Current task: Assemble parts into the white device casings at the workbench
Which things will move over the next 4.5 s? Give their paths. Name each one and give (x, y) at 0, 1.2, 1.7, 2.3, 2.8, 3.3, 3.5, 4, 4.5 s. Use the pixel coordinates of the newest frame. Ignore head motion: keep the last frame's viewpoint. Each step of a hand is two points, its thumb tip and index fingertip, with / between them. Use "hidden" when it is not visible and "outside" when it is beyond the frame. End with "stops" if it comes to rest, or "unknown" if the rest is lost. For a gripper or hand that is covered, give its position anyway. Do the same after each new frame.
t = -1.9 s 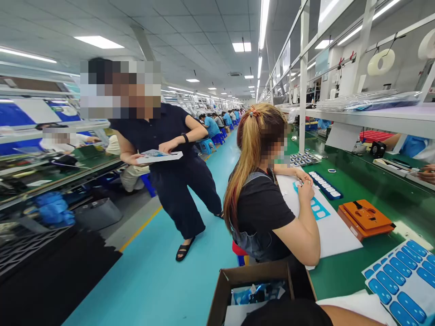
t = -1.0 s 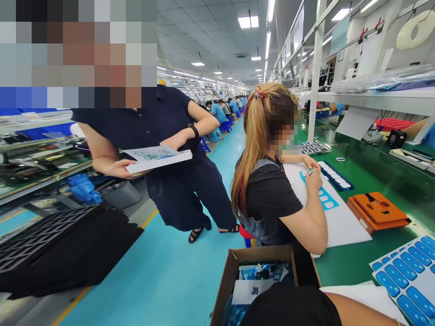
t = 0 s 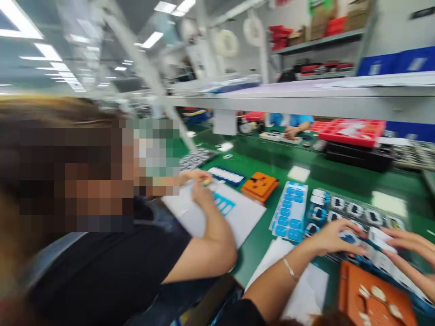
white device casing: (349, 238) (352, 229) (366, 239) (371, 248) (368, 243) (368, 247) (369, 247) stops
white cover plate with holes: hidden (403, 232) (397, 235) (402, 239) (415, 240) (380, 248) (377, 251) stops
left hand: (378, 264)/(365, 238) (371, 250)/(353, 224) (377, 253)/(370, 226) (375, 265)/(374, 239) (374, 256)/(368, 235) (376, 277)/(374, 235) (378, 276)/(377, 236) (380, 282)/(379, 239) (381, 281)/(377, 240)

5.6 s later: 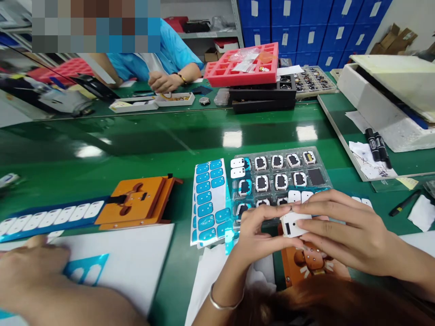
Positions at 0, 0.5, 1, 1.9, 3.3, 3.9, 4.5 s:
left hand: (307, 256)/(290, 212) (308, 259)/(293, 212) (308, 260)/(293, 211) (306, 262)/(290, 213) (307, 266)/(292, 218) (307, 268)/(293, 219) (309, 274)/(292, 219)
right hand: (312, 233)/(298, 228) (312, 236)/(298, 230) (312, 236)/(300, 228) (313, 239)/(302, 232) (313, 247)/(307, 223) (317, 230)/(310, 219) (312, 243)/(316, 235)

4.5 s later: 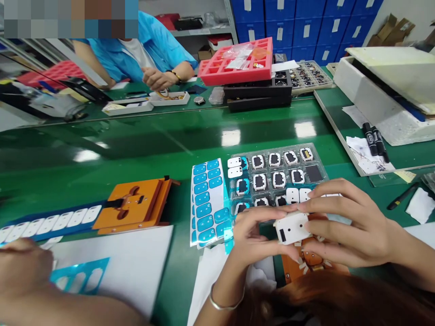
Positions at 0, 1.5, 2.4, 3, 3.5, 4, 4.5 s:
white device casing: (292, 229) (293, 220) (293, 221) (293, 220) (294, 224) (300, 238) (302, 239)
white cover plate with holes: (293, 229) (294, 221) (294, 222) (294, 221) (295, 225) (303, 238) (304, 239)
left hand: (306, 271)/(287, 217) (302, 236)/(290, 212) (302, 235)/(291, 213) (304, 240)/(290, 212) (309, 248)/(292, 214) (319, 271)/(301, 227) (322, 269)/(301, 232)
right hand: (308, 241)/(312, 232) (314, 226)/(311, 227) (313, 224)/(310, 230) (307, 237)/(297, 231) (309, 240)/(301, 238) (311, 252)/(306, 252) (313, 252)/(310, 255)

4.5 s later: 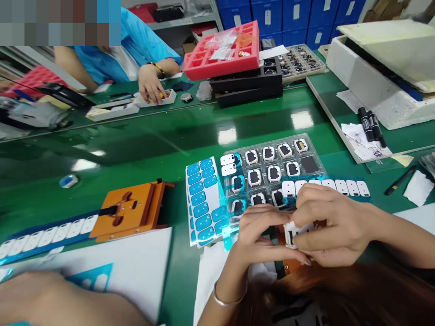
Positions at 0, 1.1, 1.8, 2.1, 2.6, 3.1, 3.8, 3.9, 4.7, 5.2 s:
white device casing: (295, 234) (284, 215) (295, 212) (296, 213) (296, 213) (296, 214) stops
white cover plate with holes: (298, 234) (285, 216) (296, 215) (297, 215) (297, 215) (296, 217) stops
left hand: (316, 261)/(295, 226) (294, 241)/(276, 207) (296, 228)/(292, 210) (297, 230)/(294, 213) (293, 225)/(293, 212) (294, 226)/(292, 212) (297, 230)/(292, 214) stops
right hand: (306, 246)/(304, 249) (297, 245)/(288, 241) (290, 220)/(290, 204) (290, 220)/(291, 207) (291, 220)/(292, 207) (291, 220)/(292, 207) (297, 217)/(294, 210) (298, 216)/(294, 210) (300, 214)/(293, 209) (302, 211)/(294, 210)

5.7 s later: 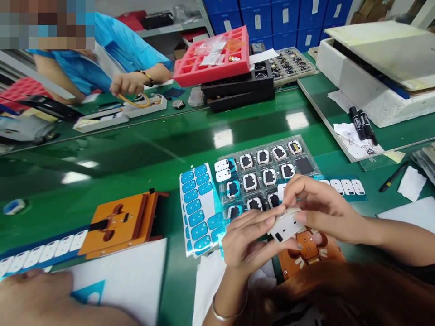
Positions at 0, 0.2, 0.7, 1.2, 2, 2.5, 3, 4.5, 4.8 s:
left hand: (294, 240)/(274, 221) (296, 247)/(270, 221) (298, 250)/(275, 222) (299, 249)/(276, 222) (291, 236)/(269, 221) (291, 236)/(271, 224) (290, 236)/(272, 224) (286, 234)/(270, 223) (290, 236)/(273, 224)
right hand: (293, 215)/(288, 210) (294, 216)/(287, 213) (292, 218)/(293, 221) (291, 220)/(298, 222) (292, 222)/(287, 217) (290, 225)/(289, 220) stops

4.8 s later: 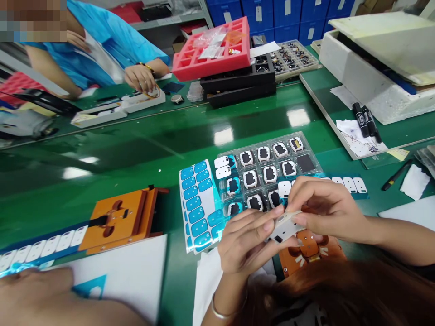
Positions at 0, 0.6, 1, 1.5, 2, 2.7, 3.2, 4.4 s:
white cover plate with holes: (287, 227) (286, 228) (292, 223) stops
left hand: (292, 234)/(275, 223) (295, 240)/(275, 223) (300, 283)/(275, 206) (310, 260)/(288, 207) (307, 247)/(290, 207) (308, 245)/(291, 207) (307, 244)/(292, 208) (305, 250)/(286, 208)
right hand: (291, 222)/(291, 219) (290, 224)/(290, 218) (288, 224)/(287, 205) (284, 238)/(278, 223) (284, 232)/(281, 225) (283, 233)/(281, 226) (282, 231)/(279, 224) (284, 238)/(280, 223)

